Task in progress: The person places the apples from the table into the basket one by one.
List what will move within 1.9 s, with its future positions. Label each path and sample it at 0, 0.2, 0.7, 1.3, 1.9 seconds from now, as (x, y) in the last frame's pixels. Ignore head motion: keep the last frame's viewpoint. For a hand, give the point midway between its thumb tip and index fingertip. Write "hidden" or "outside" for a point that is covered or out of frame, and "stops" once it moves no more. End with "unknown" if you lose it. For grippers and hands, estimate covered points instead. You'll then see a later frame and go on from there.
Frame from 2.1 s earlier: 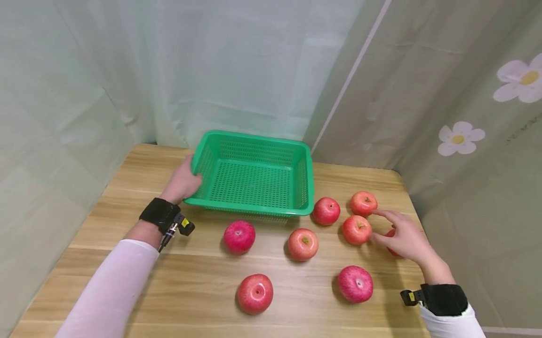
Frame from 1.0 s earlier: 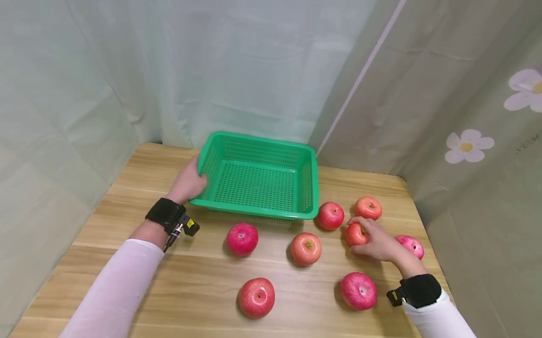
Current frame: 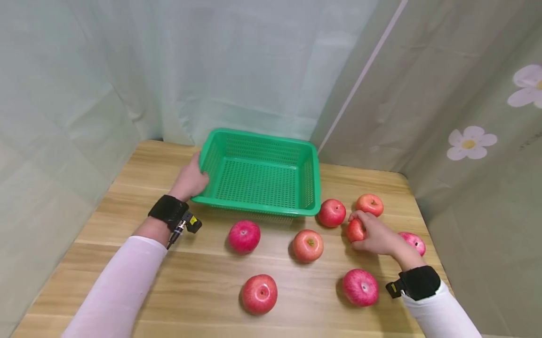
orange-red apple: (360, 230) (361, 227) (359, 217) (346, 196) hidden
right hand: (343, 234) (344, 230) (342, 220) (331, 198) unknown

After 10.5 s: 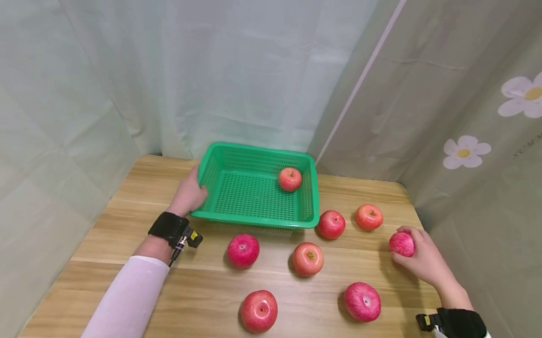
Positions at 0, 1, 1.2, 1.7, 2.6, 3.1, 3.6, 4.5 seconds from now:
pinkish-red apple: (402, 244) (377, 227) (374, 226) (359, 216) (328, 203) (306, 198) (295, 199) (288, 207)
right hand: (387, 244) (362, 227) (359, 226) (342, 215) (311, 201) (288, 198) (276, 199) (271, 210)

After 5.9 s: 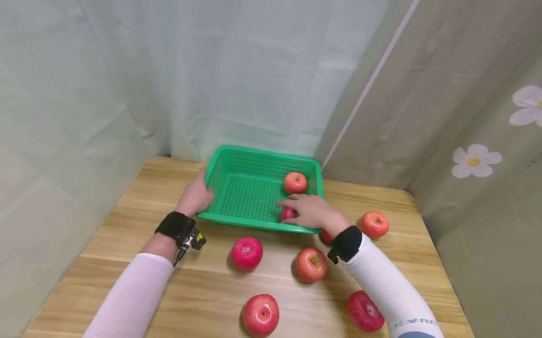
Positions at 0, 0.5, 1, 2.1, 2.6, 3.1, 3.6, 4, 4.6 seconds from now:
right hand: (270, 214) (274, 208) (280, 209) (322, 208) (356, 221) (353, 221) stops

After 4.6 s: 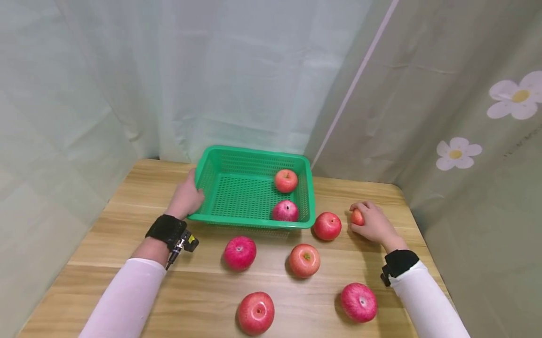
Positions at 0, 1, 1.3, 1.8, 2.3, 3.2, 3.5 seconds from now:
orange-red apple: (360, 217) (360, 216) (360, 216) (361, 216) (356, 200) (318, 186) hidden
right hand: (343, 218) (343, 216) (343, 216) (343, 215) (339, 197) (300, 182) unknown

